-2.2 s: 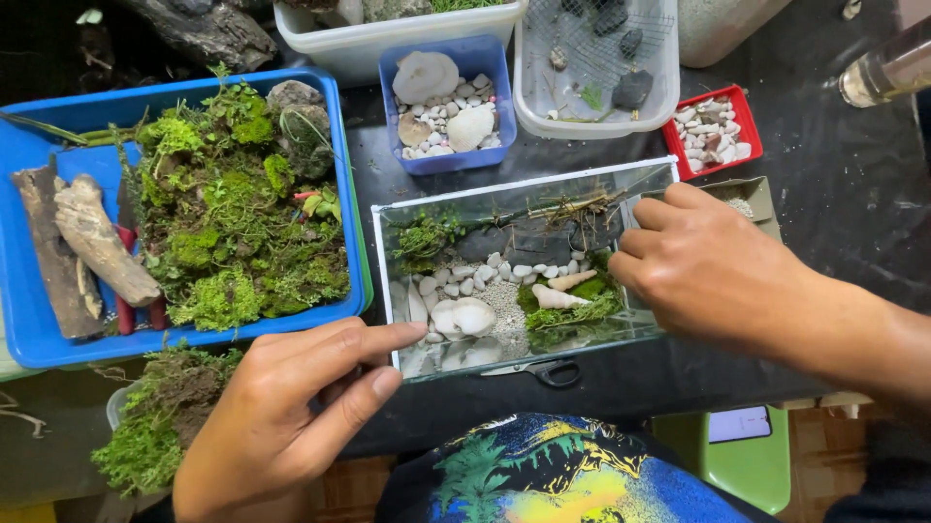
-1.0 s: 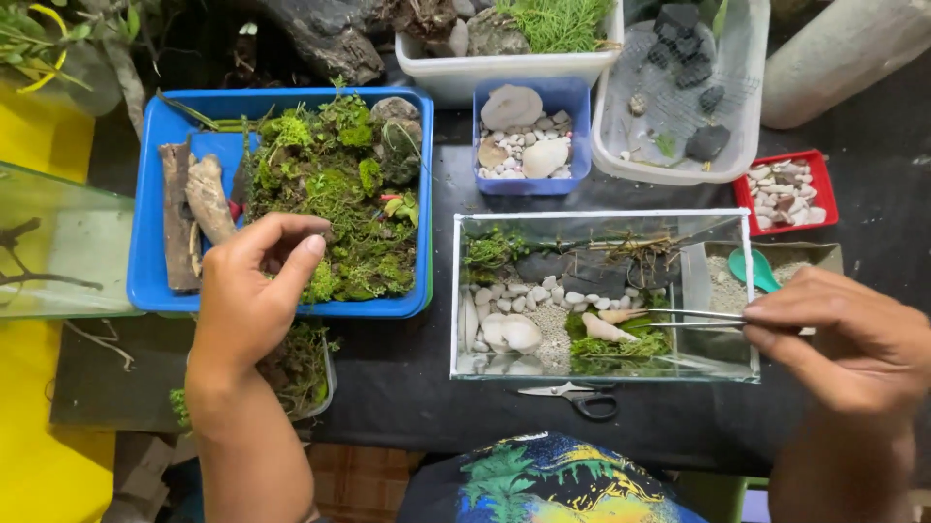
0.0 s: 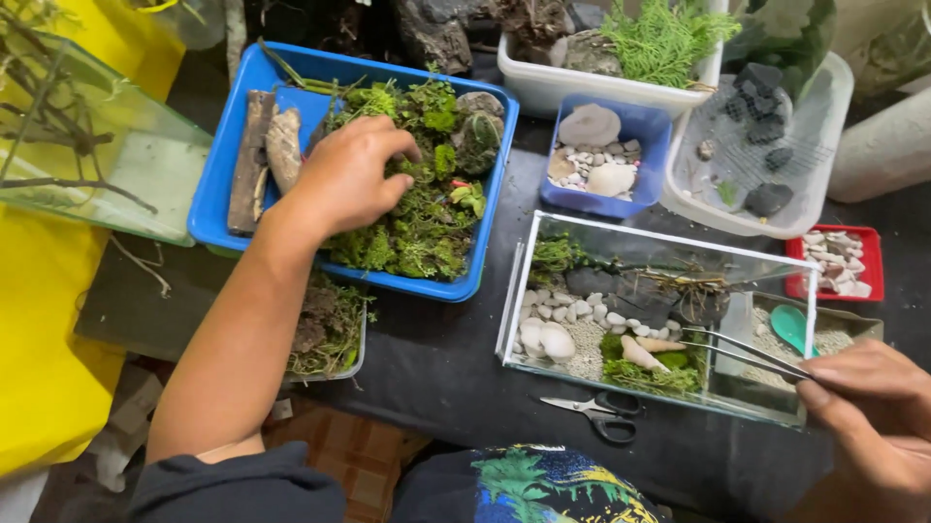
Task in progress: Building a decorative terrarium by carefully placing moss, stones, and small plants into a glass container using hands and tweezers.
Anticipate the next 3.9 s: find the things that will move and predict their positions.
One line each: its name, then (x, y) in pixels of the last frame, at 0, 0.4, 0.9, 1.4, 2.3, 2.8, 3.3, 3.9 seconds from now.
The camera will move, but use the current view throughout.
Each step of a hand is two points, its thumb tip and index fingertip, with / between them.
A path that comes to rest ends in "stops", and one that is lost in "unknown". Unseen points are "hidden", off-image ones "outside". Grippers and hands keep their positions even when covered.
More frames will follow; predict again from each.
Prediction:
left hand: (410, 178)/(415, 162) (384, 190)/(396, 180) (374, 158)/(376, 155) (375, 144)/(383, 130) (399, 190)/(409, 186) (408, 180)/(413, 183) (341, 144)/(330, 152) (362, 173)/(369, 170)
right hand: (802, 378)/(825, 368) (817, 377)/(824, 367) (802, 377)/(812, 369) (813, 380)/(818, 367) (811, 380)/(813, 364) (799, 383)/(809, 372) (792, 381)/(796, 366) (789, 384)/(797, 371)

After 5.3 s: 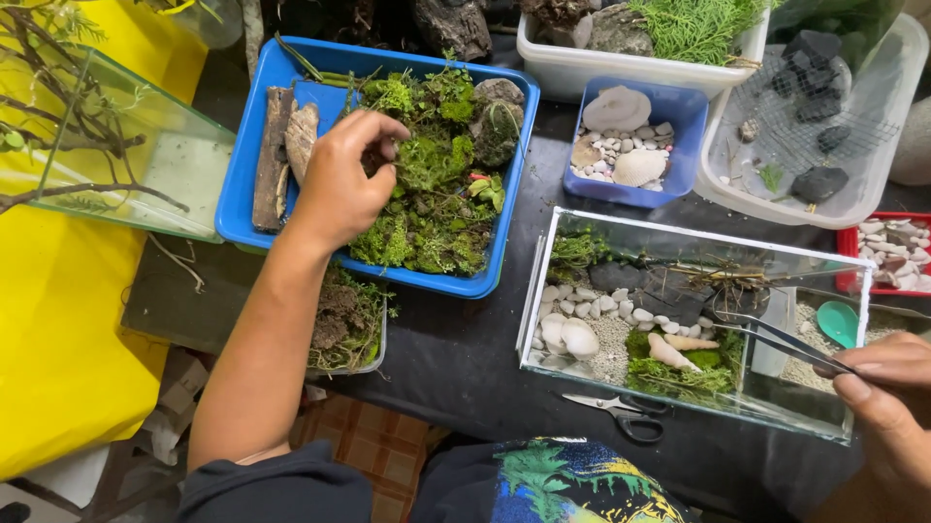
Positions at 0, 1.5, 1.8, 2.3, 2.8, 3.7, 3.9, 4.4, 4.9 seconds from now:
metal tweezers: (794, 344) hidden hidden (470, 97) (484, 76) (558, 135) (622, 180) (715, 224) (733, 218)
small green moss sprig: hidden (414, 106) (415, 100) (412, 106) (429, 134) (457, 179) (507, 181) (604, 221) (618, 234)
left hand: (380, 164)/(404, 141) (401, 102)/(401, 73) (410, 101)/(413, 65) (378, 108)/(382, 58) (448, 218)/(447, 195) (431, 187)/(435, 178) (483, 192)/(492, 187) (578, 202)/(600, 219) (619, 251)/(645, 217)
right hand: (845, 379)/(849, 361) (920, 326)/(799, 244) (539, 161)/(543, 116) (430, 131)/(439, 122) (437, 109)/(466, 119) (487, 197)/(478, 154) (535, 220)/(525, 155) (611, 229)/(625, 219) (632, 250)/(634, 253)

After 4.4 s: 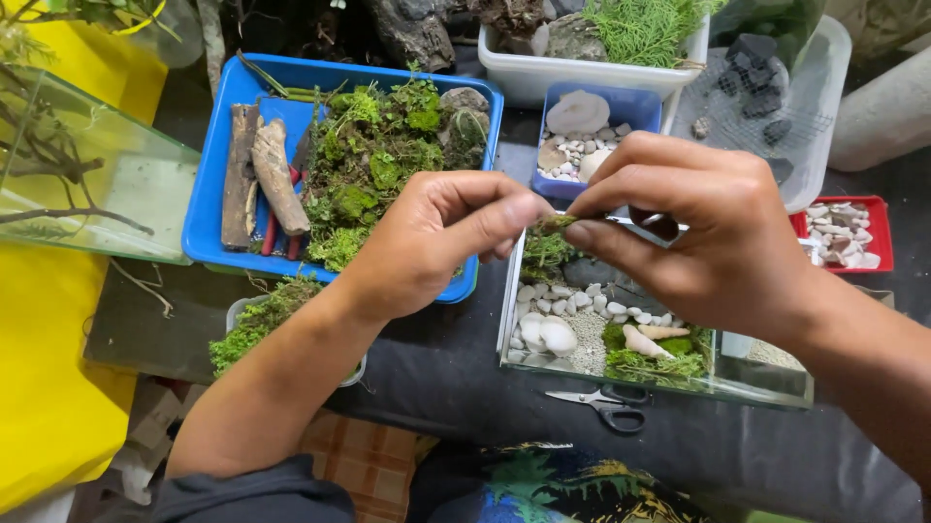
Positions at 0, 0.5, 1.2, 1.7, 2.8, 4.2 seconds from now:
metal tweezers: (655, 221) (672, 214) (688, 348) (694, 403) (694, 403) hidden
small black-handled scissors: (601, 402) (601, 402) (593, 398) (593, 396) (601, 349) (561, 434)
small green moss sprig: (554, 224) (569, 235) (560, 242) (572, 247) (415, 256) (416, 253)
left hand: (528, 207)/(553, 222) (569, 251)/(590, 218) (549, 258)/(553, 246) (567, 269)/(572, 262) (401, 241)/(406, 225) (398, 236)/(420, 227)
right hand: (561, 230)/(573, 220) (584, 249)/(586, 252) (643, 437)/(633, 425) (627, 418)/(609, 389) (621, 387)/(560, 311) (588, 465)/(545, 393)

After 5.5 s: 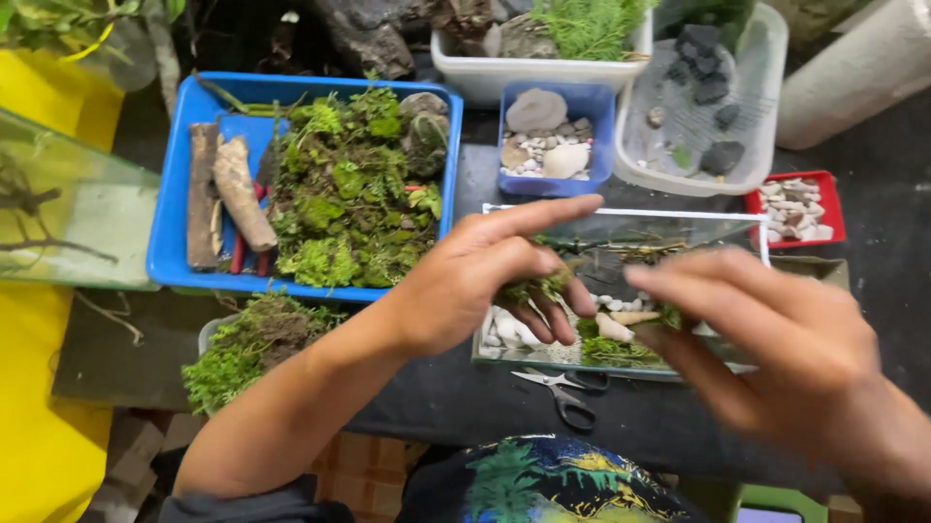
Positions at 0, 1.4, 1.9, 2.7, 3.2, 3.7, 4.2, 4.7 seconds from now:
metal tweezers: hidden hidden hidden (859, 456) (699, 332) (684, 317) (678, 297) (680, 297)
small green moss sprig: (538, 288) (608, 277) (609, 290) (606, 289) (607, 287) (604, 288) (605, 285) (620, 287)
left hand: (548, 259)/(602, 201) (642, 240)/(657, 244) (657, 244)/(658, 259) (653, 230)/(652, 258) (657, 225)/(648, 260) (653, 226)/(648, 259) (651, 227)/(643, 257) (607, 288)/(655, 241)
right hand: (639, 328)/(629, 273) (685, 450)/(672, 426) (645, 394)/(653, 386) (855, 497)/(865, 458) (740, 367)/(744, 358) (701, 341)/(724, 338) (702, 312)/(704, 304) (705, 311)/(709, 306)

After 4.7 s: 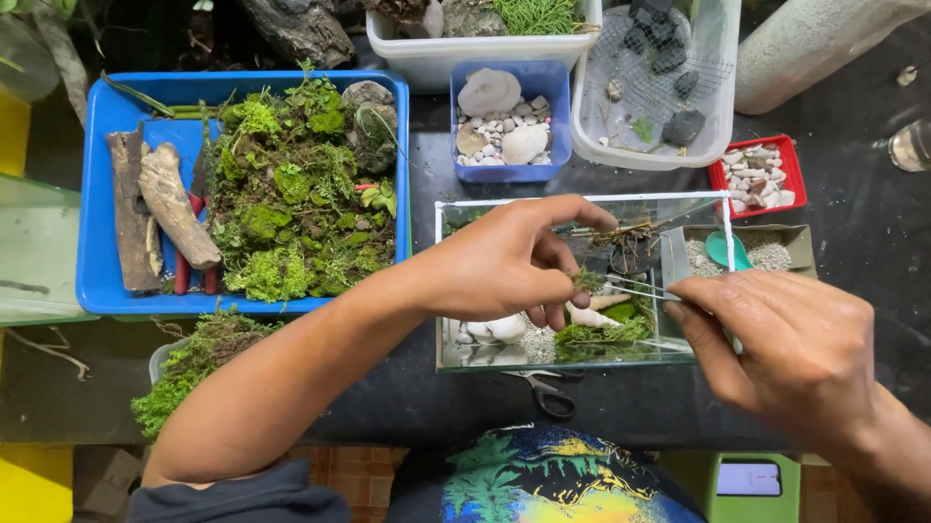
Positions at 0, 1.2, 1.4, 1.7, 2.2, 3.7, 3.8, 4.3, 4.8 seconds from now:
metal tweezers: (646, 291) (678, 282) (726, 285) (697, 301) hidden hidden hidden hidden hidden
small green moss sprig: (585, 282) (600, 265) (661, 261) (649, 286) (636, 306) (626, 307) (625, 308) (630, 302) (627, 300)
left hand: (571, 287)/(618, 230) (553, 245)/(609, 212) (552, 257)/(603, 215) (588, 308)/(616, 292) (585, 339)/(622, 317) (566, 338)/(560, 347) (568, 339)/(556, 351) (572, 333)/(615, 309) (588, 342)/(606, 322)
right hand: (672, 301)/(676, 295) (709, 295)/(713, 286) (764, 304)/(770, 316) (740, 329)/(762, 350) (724, 336)/(742, 347) (686, 308)/(682, 312) (689, 308)/(689, 316) (723, 311)/(726, 318) (720, 297)/(715, 306)

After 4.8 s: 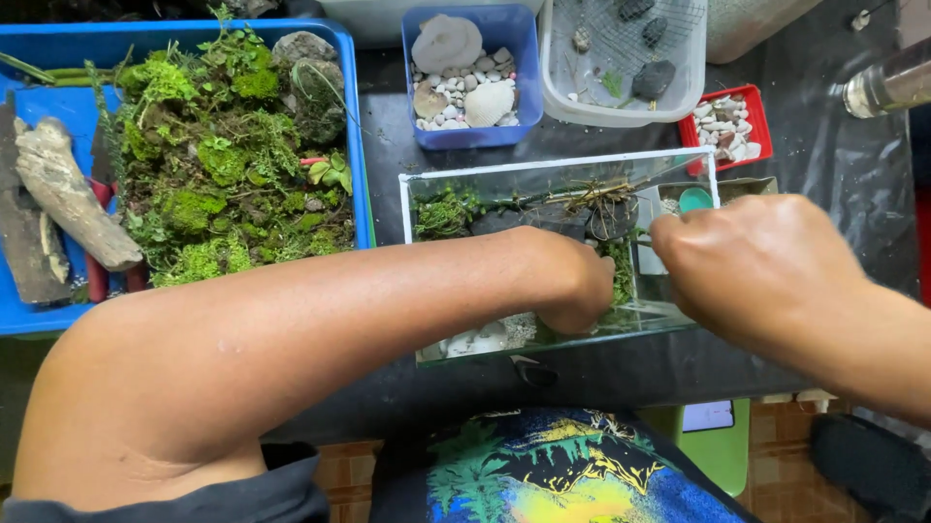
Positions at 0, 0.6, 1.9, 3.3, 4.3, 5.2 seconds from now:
metal tweezers: hidden (717, 246) (733, 259) (729, 243) (681, 252) (782, 266)
small green moss sprig: (620, 264) (626, 269) (636, 271) (643, 264) (643, 264) hidden
left hand: (578, 310)/(591, 287) (585, 303)/(624, 269) (582, 295)/(608, 285) (524, 233)/(530, 220) (315, 158)/(310, 163) (620, 258)/(637, 264)
right hand: (709, 253)/(705, 262) (743, 262)/(748, 250) (769, 278)/(767, 252) (784, 259)/(772, 231) (730, 257)/(722, 235) (843, 284)/(844, 271)

